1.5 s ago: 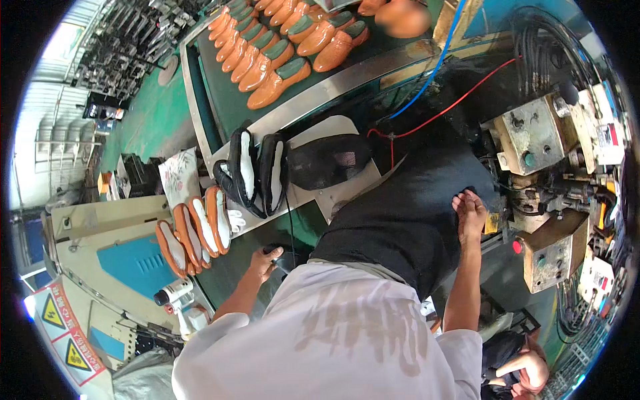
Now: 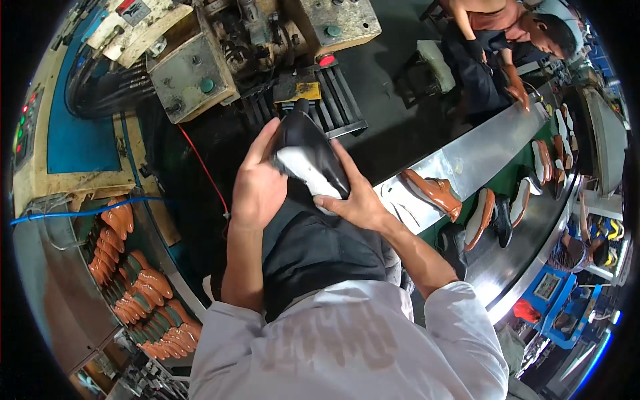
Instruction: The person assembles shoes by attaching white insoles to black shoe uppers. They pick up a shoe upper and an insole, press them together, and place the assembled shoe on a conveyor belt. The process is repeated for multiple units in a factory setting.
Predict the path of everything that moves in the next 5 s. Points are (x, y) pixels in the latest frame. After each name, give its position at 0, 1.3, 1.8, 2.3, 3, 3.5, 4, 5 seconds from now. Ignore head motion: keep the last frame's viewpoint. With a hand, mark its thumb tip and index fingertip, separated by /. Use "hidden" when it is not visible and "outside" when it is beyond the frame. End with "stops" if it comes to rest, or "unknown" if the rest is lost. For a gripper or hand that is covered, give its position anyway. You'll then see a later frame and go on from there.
black shoe with white insole: (310, 165) (317, 188) (300, 161) (308, 146) outside outside outside outside
black shoe with white insole: hidden hidden (259, 4) (259, 4) (215, 39) (175, 162) (204, 199) (233, 118)
left hand: (252, 165)/(279, 120) (305, 163)/(294, 142) (278, 137)/(265, 123) (283, 130)/(282, 132) (207, 39)/(214, 22) (138, 176)/(176, 144) (165, 198)/(205, 176) (203, 106)/(234, 107)
right hand: (318, 200)/(337, 139) (325, 162)/(326, 153) (323, 213)/(307, 187) (331, 204)/(315, 178) (276, 15)/outside (249, 26)/outside (244, 35)/(238, 0) outside

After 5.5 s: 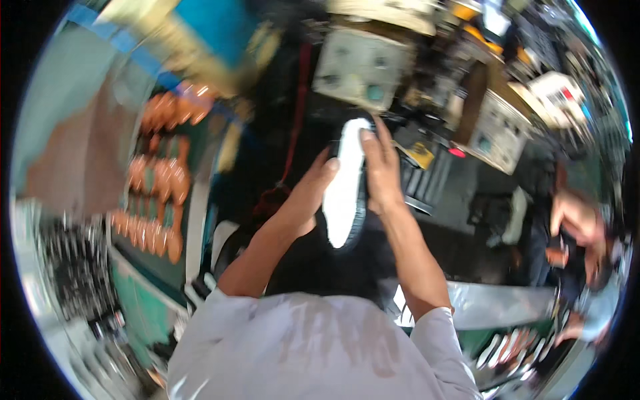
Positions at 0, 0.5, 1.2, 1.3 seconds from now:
black shoe with white insole: (348, 182) (193, 276) (190, 251) (192, 243)
left hand: (336, 160)/(344, 150) (195, 295)/(176, 284) (188, 262)/(174, 250) (197, 259)/(182, 243)
right hand: (365, 133)/(369, 118) (274, 190)/(277, 176) (307, 182)/(310, 178) (308, 184)/(311, 180)

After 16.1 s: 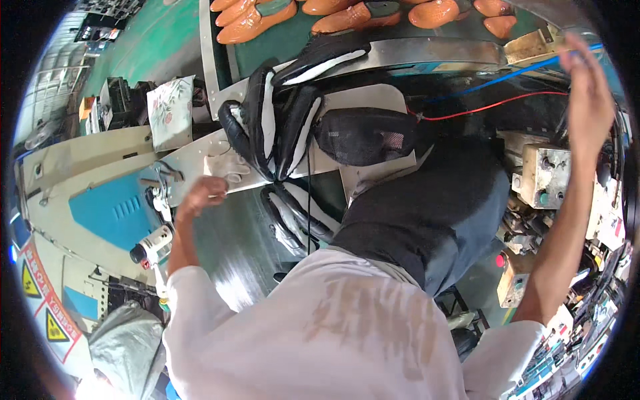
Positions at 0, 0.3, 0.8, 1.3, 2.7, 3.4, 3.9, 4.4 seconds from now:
black shoe with white insole: (320, 60) (320, 60) (320, 60) (320, 60) (258, 20) (269, 52) hidden hidden
black shoe with white insole: (312, 207) (312, 207) (312, 207) (287, 227) (471, 206) (482, 204) (491, 278) (471, 271)
black shoe with white insole: (286, 220) (288, 240) hidden hidden hidden hidden hidden hidden
left hand: (221, 186)/(225, 183) (278, 206)/(274, 194) (270, 202)/(271, 203) (250, 203)/(246, 192) (252, 43)/(243, 0) (355, 27)/(364, 0) (519, 250)/(523, 251) (489, 242)/(483, 245)
right hand: (582, 58)/(570, 38) (493, 112)/(486, 100) (476, 143)/(471, 133) (449, 148)/(443, 139) (475, 207)/(474, 196) (476, 204)/(478, 197) (477, 266)/(483, 258) (481, 279)/(473, 258)

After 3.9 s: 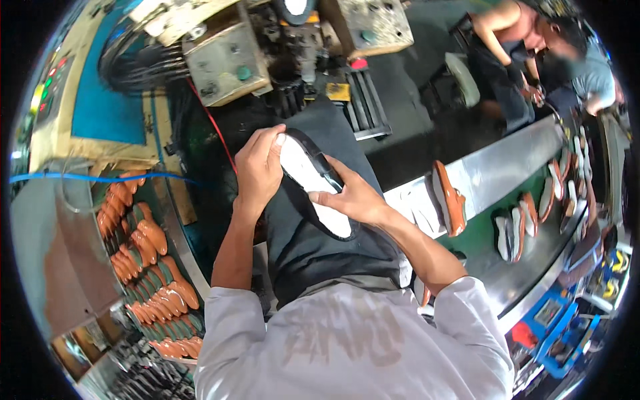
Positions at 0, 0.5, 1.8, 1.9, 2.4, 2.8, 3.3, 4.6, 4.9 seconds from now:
black shoe with white insole: (295, 8) (295, 8) (295, 8) (295, 8) (267, 5) (225, 51) (227, 155) (279, 115) (259, 132)
black shoe with white insole: (315, 185) (331, 190) (340, 154) (357, 123) outside outside outside hidden hidden
left hand: (281, 138)/(283, 127) (301, 162)/(318, 151) (316, 129)/(317, 127) (304, 88)/(306, 89) outside (182, 61)/(244, 42) (198, 158)/(238, 142) (263, 129)/(257, 99) (249, 153)/(225, 131)
right hand: (314, 196)/(327, 154) (346, 161)/(338, 157) (354, 211)/(341, 187) (365, 192)/(359, 163) (325, 19)/outside (300, 13)/outside (305, 13)/outside outside outside

